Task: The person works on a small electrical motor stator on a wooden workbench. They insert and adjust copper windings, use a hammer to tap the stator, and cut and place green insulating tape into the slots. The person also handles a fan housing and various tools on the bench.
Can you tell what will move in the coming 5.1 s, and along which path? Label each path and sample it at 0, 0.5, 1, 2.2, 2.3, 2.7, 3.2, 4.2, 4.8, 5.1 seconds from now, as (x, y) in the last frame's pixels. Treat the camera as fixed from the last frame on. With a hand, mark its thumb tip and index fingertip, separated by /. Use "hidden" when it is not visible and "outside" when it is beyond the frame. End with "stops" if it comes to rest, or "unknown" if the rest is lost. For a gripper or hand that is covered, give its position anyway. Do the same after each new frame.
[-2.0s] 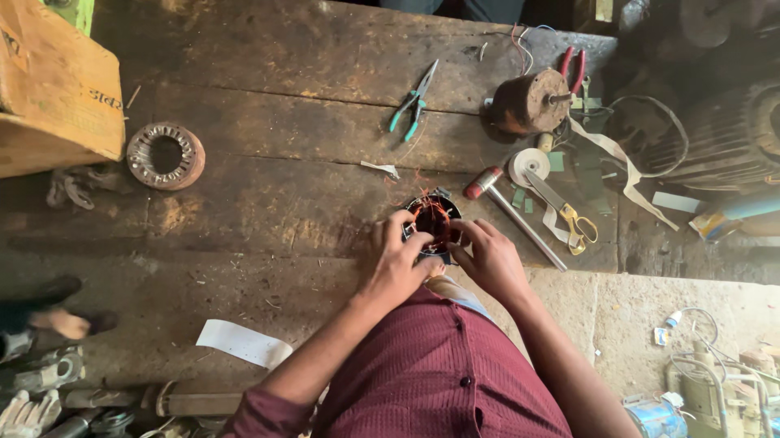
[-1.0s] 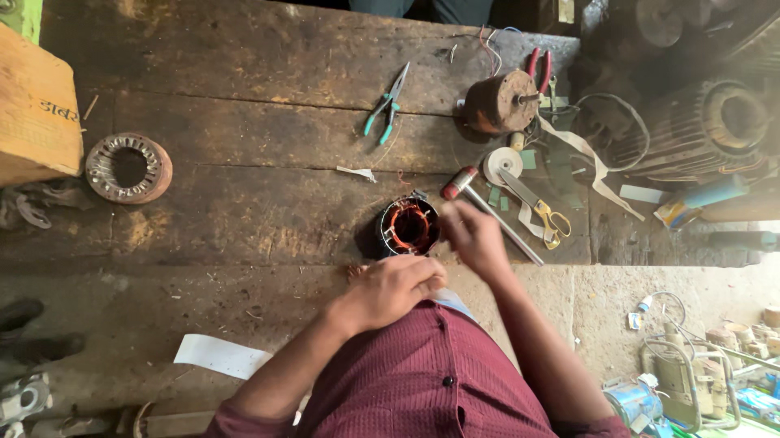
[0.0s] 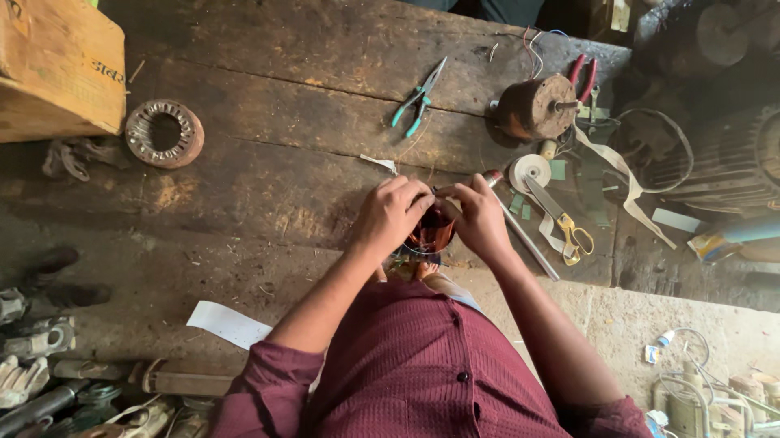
left hand: (431, 199)/(424, 192) (409, 168)/(403, 177) (284, 265)/(280, 265) (355, 312)/(352, 313) (356, 302)/(353, 302) (374, 259)/(373, 248) (394, 214)/(391, 202) (434, 236)/(429, 210) (451, 251)/(446, 217) (422, 224)/(430, 205)
right hand: (439, 204)/(442, 188) (547, 205)/(541, 210) (593, 241)/(589, 232) (543, 269)/(547, 244) (533, 272)/(541, 245) (518, 264)/(525, 237) (515, 235)/(523, 211) (509, 231)/(513, 202) (482, 236)/(485, 211) (464, 263)/(460, 230)

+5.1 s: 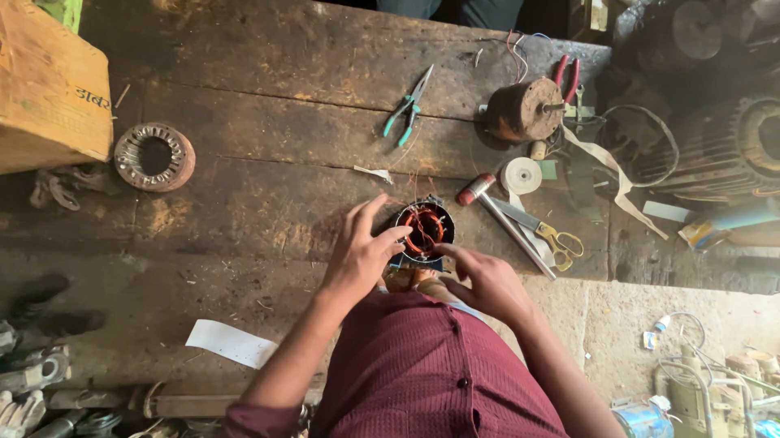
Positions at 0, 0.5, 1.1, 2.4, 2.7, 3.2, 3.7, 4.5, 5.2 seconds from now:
red-handled screwdriver: hidden hidden hidden hidden hidden hidden hidden (342, 150) (370, 173)
left hand: (402, 246)/(408, 227) (407, 235)/(409, 217) (411, 245)/(408, 229) (428, 254)/(422, 245) (387, 206)/(388, 210) (290, 230)/(293, 230) (329, 245)/(331, 241) (351, 193)/(341, 171) (372, 204)/(375, 195)
right hand: (447, 281)/(441, 249) (443, 275)/(436, 237) (454, 252)/(445, 241) (435, 270)/(433, 240) (440, 271)/(440, 273) (577, 246)/(559, 236) (496, 277)/(509, 276) (525, 267)/(534, 226) (532, 254)/(539, 227)

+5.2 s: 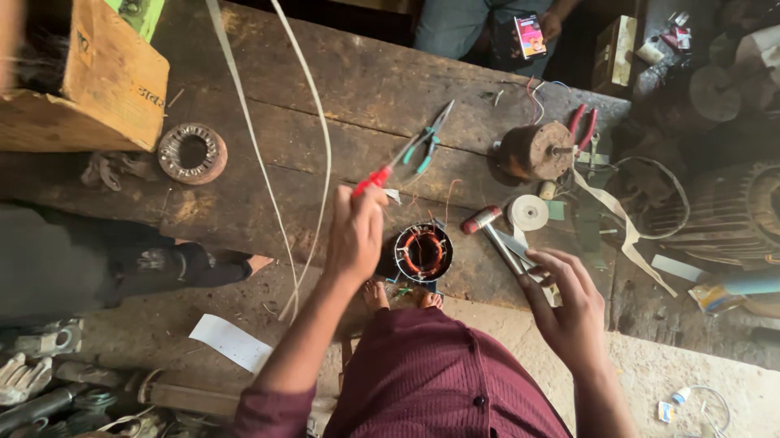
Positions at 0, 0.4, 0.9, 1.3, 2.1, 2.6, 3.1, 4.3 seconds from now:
red-handled screwdriver: (380, 176) (492, 265) (582, 305) (501, 292) (501, 326) (490, 315) (494, 337) (462, 219)
left hand: (378, 206)/(382, 198) (450, 305)/(461, 288) (419, 188)/(423, 181) (451, 219)/(445, 215) (438, 209)/(429, 209) (439, 207)/(428, 207) (442, 209)/(431, 208) (445, 214)/(439, 213)
right hand: (522, 277)/(532, 251) (537, 243)/(526, 231) (515, 293)/(521, 282) (468, 286)/(477, 275) (474, 297)/(478, 298) (457, 291)/(462, 286) (471, 305)/(467, 303) (442, 248)/(448, 244)

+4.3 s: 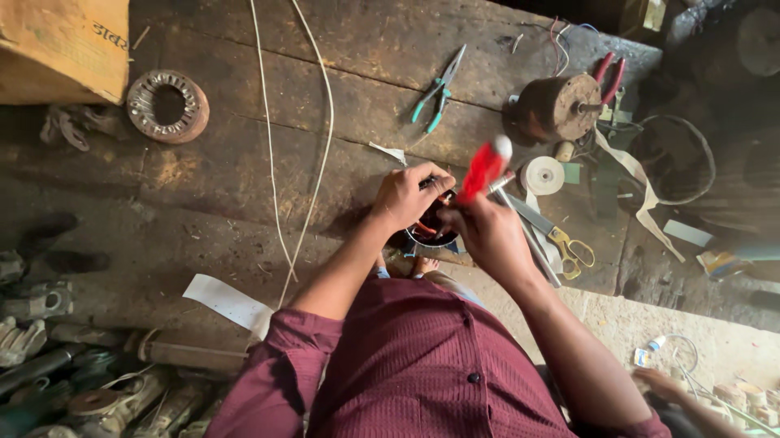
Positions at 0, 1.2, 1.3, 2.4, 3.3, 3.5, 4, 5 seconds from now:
red-handled screwdriver: (473, 185) (521, 251) (518, 225) (498, 159) (707, 177) (748, 180) (534, 209) (579, 224)
left hand: (453, 179)/(445, 177) (435, 222)/(427, 205) (432, 221)/(425, 206) (427, 220)/(419, 203) (413, 228)/(405, 216) (415, 230)/(414, 222) (429, 243)/(426, 226) (393, 313)/(411, 303)
right hand: (450, 216)/(456, 211) (469, 212)/(464, 202) (471, 205)/(465, 196) (482, 182)/(478, 179) (698, 200)/(680, 203) (692, 198)/(687, 203) (527, 222)/(528, 206) (551, 247)/(523, 240)

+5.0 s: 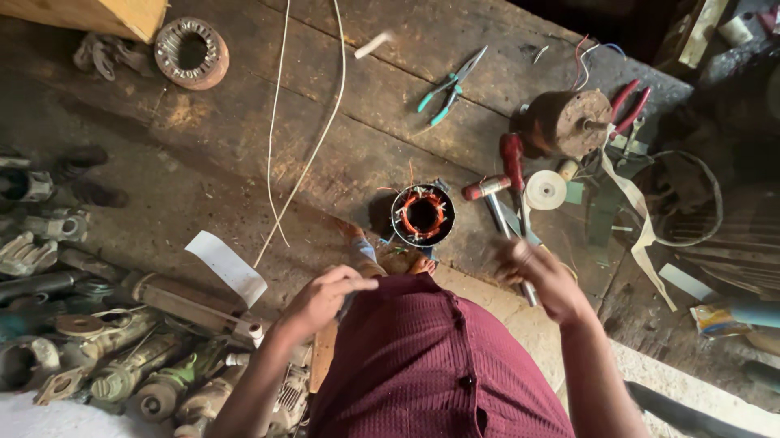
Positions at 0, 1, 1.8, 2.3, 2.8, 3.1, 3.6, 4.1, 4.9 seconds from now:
left hand: (355, 282)/(374, 275) (375, 232)/(376, 231) (439, 225)/(427, 216) (440, 221)/(429, 218) (439, 190)/(435, 182) (365, 164)/(379, 173) (268, 142)/(277, 139) (435, 199)/(442, 177) (433, 154)/(428, 152)
right hand: (520, 246)/(497, 238) (465, 196)/(499, 151) (457, 222)/(458, 210) (455, 211)/(454, 185) (477, 197)/(470, 189) (488, 258)/(485, 246) (511, 235)/(514, 216) (453, 226)/(455, 209) (453, 185)/(452, 184)

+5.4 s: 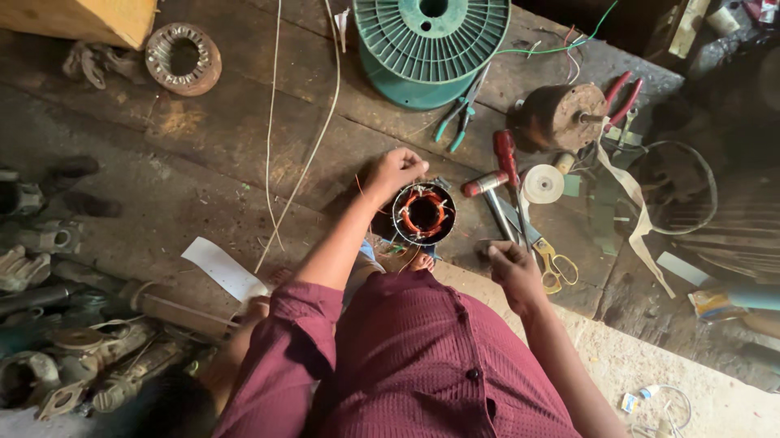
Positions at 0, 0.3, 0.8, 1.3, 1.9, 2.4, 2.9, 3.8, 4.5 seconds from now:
left hand: (426, 161)/(421, 161) (384, 164)/(381, 145) (433, 210)/(425, 212) (357, 204)/(359, 194) (402, 242)/(396, 217) (418, 238)/(424, 222) (395, 216)/(389, 234) (403, 245)/(403, 214) (394, 246)/(407, 224)
right hand: (491, 249)/(489, 247) (498, 252)/(503, 240) (460, 238)/(471, 193) (552, 212)/(543, 200) (445, 260)/(447, 229) (425, 253)/(442, 214) (456, 232)/(438, 210) (439, 253)/(440, 215) (436, 249)/(432, 227)

